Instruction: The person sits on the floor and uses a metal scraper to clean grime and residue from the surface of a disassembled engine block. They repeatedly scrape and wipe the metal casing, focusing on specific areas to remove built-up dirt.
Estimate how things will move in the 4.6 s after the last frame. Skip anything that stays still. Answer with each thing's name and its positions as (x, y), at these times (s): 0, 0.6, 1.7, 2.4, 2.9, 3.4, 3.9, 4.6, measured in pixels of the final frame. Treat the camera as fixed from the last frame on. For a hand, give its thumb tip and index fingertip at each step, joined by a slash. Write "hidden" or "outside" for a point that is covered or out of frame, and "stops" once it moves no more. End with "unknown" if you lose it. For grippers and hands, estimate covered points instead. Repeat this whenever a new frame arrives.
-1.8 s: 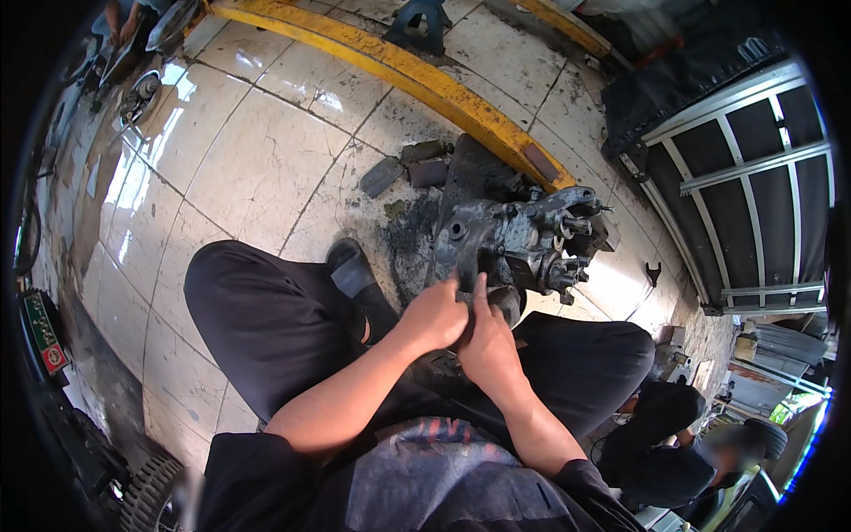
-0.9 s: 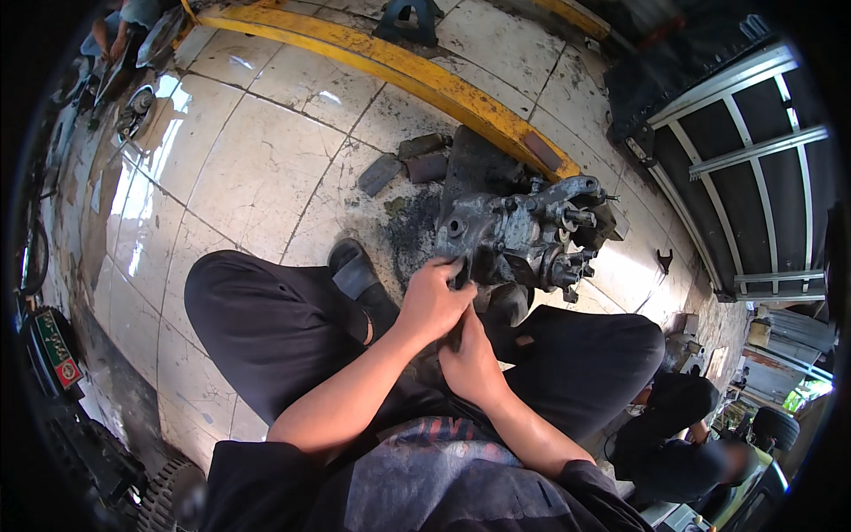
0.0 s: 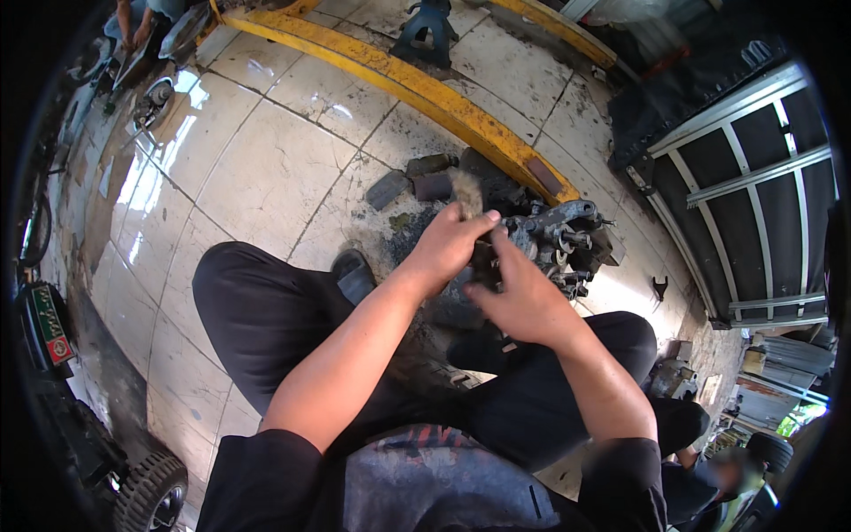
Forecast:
metal scraper with dark handle: (471, 215) (437, 236) (447, 233) (442, 236) (440, 234) (432, 225) (432, 214) (433, 210)
left hand: (482, 208)/(484, 213) (443, 236)/(429, 242) (444, 233)/(436, 237) (441, 235)/(443, 232) (441, 233)/(444, 230) (429, 235)/(440, 226) (432, 231)/(449, 218) (434, 231)/(454, 220)
right hand: (482, 274)/(493, 223) (545, 269)/(562, 236) (535, 277)/(556, 243) (536, 272)/(556, 240) stops

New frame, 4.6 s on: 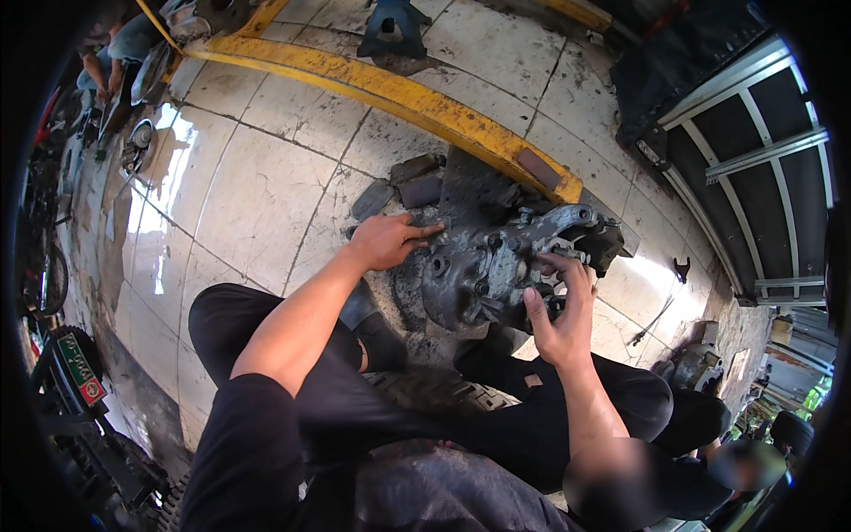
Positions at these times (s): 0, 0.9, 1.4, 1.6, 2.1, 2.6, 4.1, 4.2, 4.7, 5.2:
metal scraper with dark handle: (419, 223) (434, 234) (436, 233) (421, 232) (441, 253) (443, 254) (412, 227) (411, 227) (418, 222) (418, 222)
left hand: (422, 246)/(443, 231) (435, 250)/(455, 232) (435, 249)/(455, 231) (429, 249)/(447, 232) (445, 255)/(443, 253) (446, 257)/(434, 264) (420, 245)/(437, 235) (423, 245)/(441, 234) (429, 245)/(446, 230) (430, 246)/(447, 230)
right hand: (525, 295)/(542, 262) (523, 298)/(534, 268) (525, 298)/(534, 268) (522, 298)/(531, 269) (523, 297)/(530, 266) (521, 296)/(528, 266) (522, 296)/(525, 271) stops

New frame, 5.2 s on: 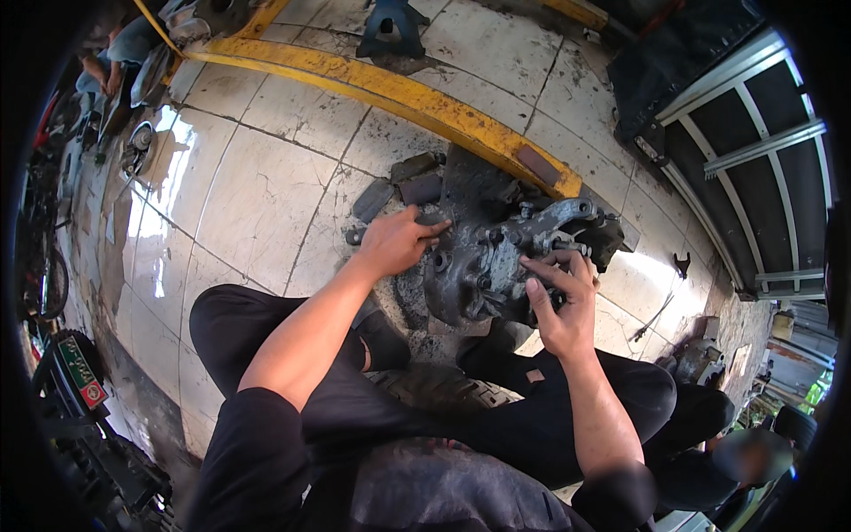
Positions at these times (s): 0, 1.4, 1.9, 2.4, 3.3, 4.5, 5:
metal scraper with dark handle: (419, 221) (421, 239) (450, 251) (451, 245) (442, 238) (408, 251) (430, 304)
left hand: (431, 244)/(447, 228) (436, 256)/(445, 242) (453, 269)/(445, 248) (455, 252)/(446, 252) (448, 246)/(446, 241) (412, 261)/(408, 238) (430, 307)/(430, 292)
right hand: (524, 289)/(524, 267) (526, 289)/(523, 272) (524, 289)/(522, 271) (523, 289)/(522, 270) (523, 291)/(521, 270) (531, 279)/(528, 261) (536, 274)/(533, 258)

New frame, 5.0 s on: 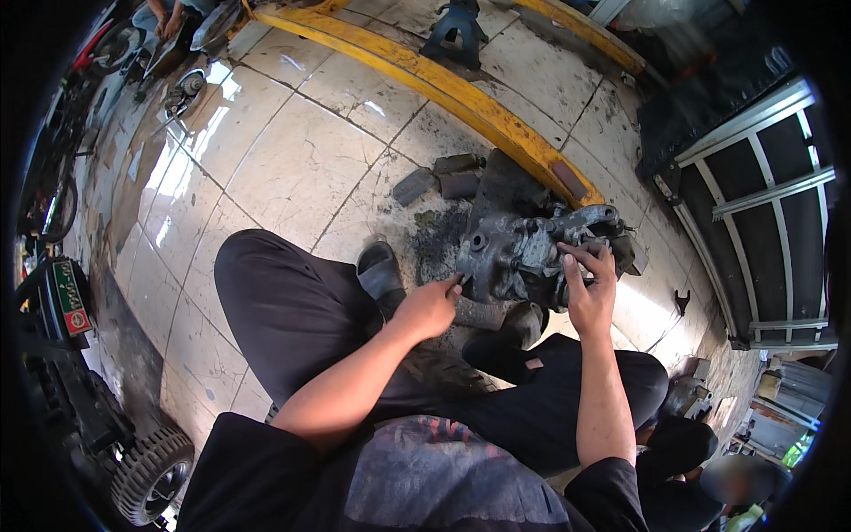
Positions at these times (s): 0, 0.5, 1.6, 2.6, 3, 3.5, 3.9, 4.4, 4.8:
metal scraper with dark handle: (456, 285) (453, 275) (457, 277) (470, 281) (468, 272) (461, 263) stops
left hand: (456, 286)/(457, 274) (458, 276)/(452, 270) (464, 284)/(455, 286) (473, 280)/(462, 285) (475, 275)/(457, 286) stops

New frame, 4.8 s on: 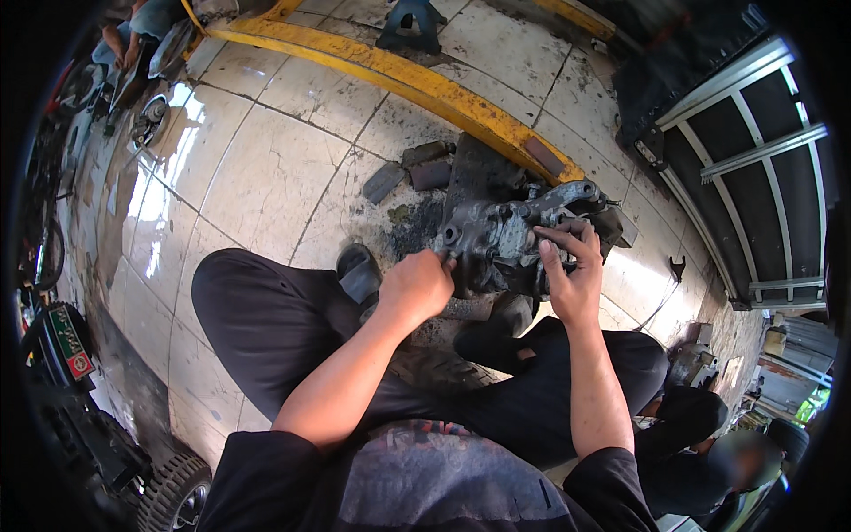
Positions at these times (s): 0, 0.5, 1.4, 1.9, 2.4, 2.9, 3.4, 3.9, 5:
metal scraper with dark handle: (444, 258) (441, 255) (452, 266) (447, 260) (435, 259) (424, 260) (426, 255) (401, 256) (420, 299)
left hand: (450, 265)/(435, 275) (449, 264)/(433, 273) (450, 265)/(435, 275) (447, 261)/(429, 272) (439, 261)/(425, 270) (434, 261)/(419, 273) (430, 261)/(423, 266) (417, 257)/(399, 252) (433, 296)/(437, 298)
right hand: (542, 246)/(541, 230) (541, 245)/(541, 229) (541, 246)/(541, 231) (540, 246)/(539, 230) (538, 247)/(539, 232) (541, 248)/(539, 233) (542, 247)/(542, 232) (527, 276)/(529, 254) (440, 355)/(461, 325)

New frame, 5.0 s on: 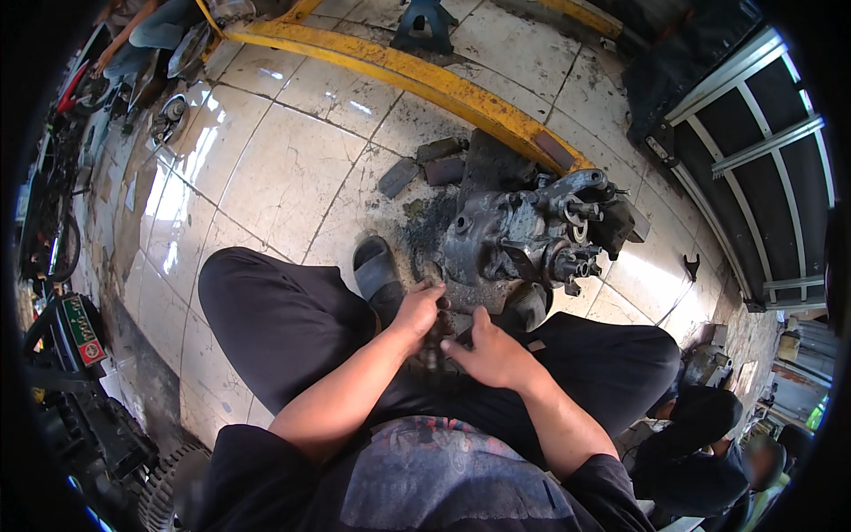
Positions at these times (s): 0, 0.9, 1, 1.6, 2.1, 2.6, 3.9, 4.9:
metal scraper with dark handle: (433, 290) (477, 294) (482, 293) (490, 302) (493, 297) (491, 302) (467, 310) (449, 297)
left hand: (446, 286)/(450, 290) (485, 328)/(476, 285) (488, 331)/(477, 287) (446, 338)/(441, 286) (479, 346)/(473, 288) (487, 349)/(474, 291) (455, 316)/(455, 309) (458, 301)/(455, 300)
right hand: (452, 344)/(474, 315) (485, 354)/(497, 296) (485, 354)/(496, 295) (509, 343)/(497, 306) (509, 343)/(514, 318) (496, 355)/(502, 305) (482, 354)/(484, 306) (493, 328)/(501, 295)

